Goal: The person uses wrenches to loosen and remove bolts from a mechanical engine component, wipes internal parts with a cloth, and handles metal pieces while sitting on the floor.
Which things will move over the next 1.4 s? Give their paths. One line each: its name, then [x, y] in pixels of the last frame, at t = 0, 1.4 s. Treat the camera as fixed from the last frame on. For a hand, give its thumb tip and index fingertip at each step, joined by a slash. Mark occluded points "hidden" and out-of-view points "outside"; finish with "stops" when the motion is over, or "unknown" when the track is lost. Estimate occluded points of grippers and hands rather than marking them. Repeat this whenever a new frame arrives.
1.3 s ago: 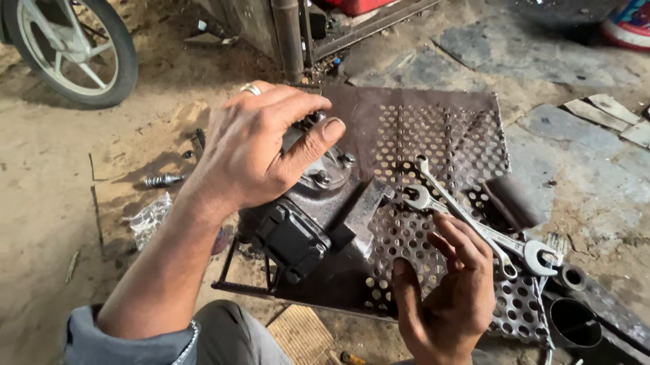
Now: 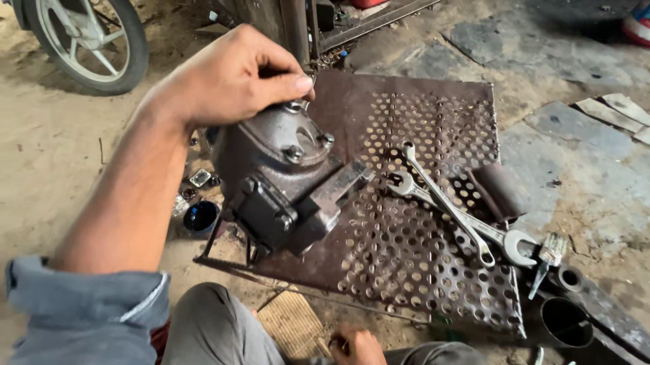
small metal nut: [296, 104] [278, 98]
left hand: [308, 91]/[308, 94] [290, 80]/[286, 91]

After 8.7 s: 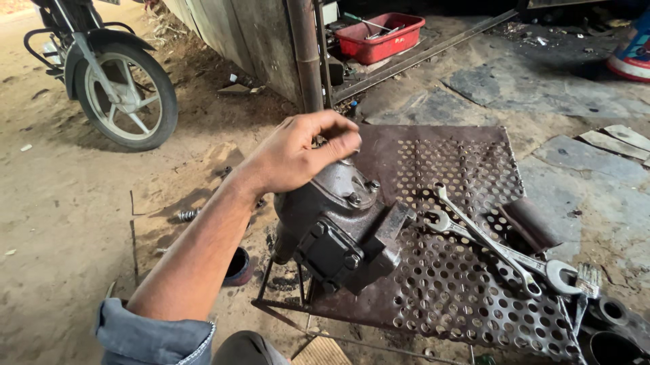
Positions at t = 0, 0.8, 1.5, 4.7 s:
small metal nut: [347, 153] [352, 152] [352, 135] [321, 90]
left hand: [353, 145]/[353, 138] [356, 149]/[351, 138] [353, 127]/[358, 131] [328, 104]/[325, 92]

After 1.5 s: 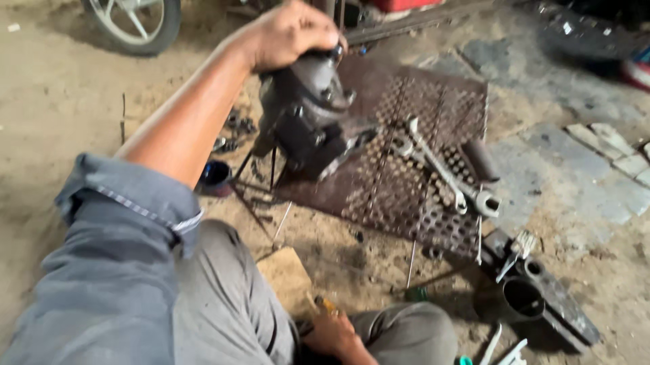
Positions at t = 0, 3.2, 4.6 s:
small metal nut: [333, 52] outside hidden
left hand: [334, 42]/[341, 51] [310, 5]/outside [155, 305]/[147, 302]

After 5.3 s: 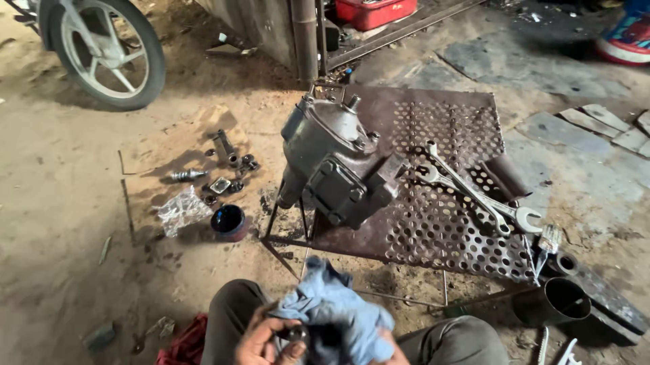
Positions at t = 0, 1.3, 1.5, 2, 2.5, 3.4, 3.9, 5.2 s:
small metal nut: [296, 334] [258, 315] [310, 288] [349, 287] [341, 276] [343, 287] [338, 280] [332, 299]
stained blue cloth: [333, 312] [304, 331] [322, 338] [330, 320] [323, 314] [316, 322] [316, 322] [303, 321]
left hand: [301, 342]/[292, 326] [266, 327]/[260, 305] [312, 300]/[313, 280] [342, 293]/[351, 280] [341, 283]/[339, 266] [338, 294]/[343, 276] [336, 286]/[336, 267] [306, 261]/[307, 256]
right hand: [351, 337]/[345, 309] [394, 339]/[389, 321] [385, 344]/[382, 334] [368, 296]/[374, 290] [351, 277]/[352, 275] [354, 286]/[350, 281] [349, 291]/[354, 277] [331, 303]/[331, 288]

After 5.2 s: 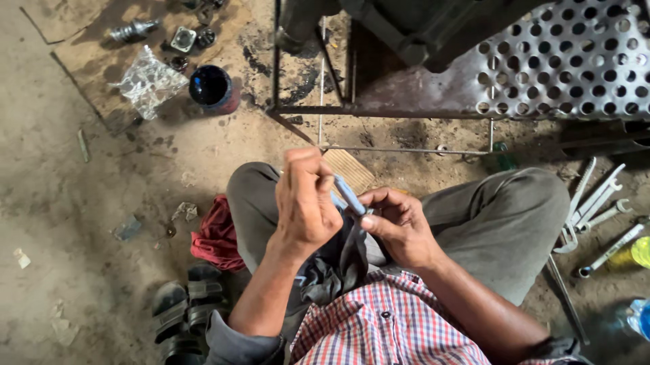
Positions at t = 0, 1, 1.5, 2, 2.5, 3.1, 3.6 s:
small metal nut: [366, 213] [359, 198] [360, 202] [357, 201] [361, 207] [358, 205] [342, 177]
left hand: [328, 175]/[330, 170] [354, 193]/[351, 185] [358, 196]/[354, 187] [357, 199]/[354, 192] [357, 201]/[353, 193] [365, 214]/[353, 187] [354, 191]/[343, 167]
right hand: [366, 219]/[362, 200] [381, 196]/[369, 204] [377, 203]/[367, 200] [383, 199]/[370, 207] [380, 201]/[365, 206] [386, 194]/[370, 210] [377, 231]/[380, 207]

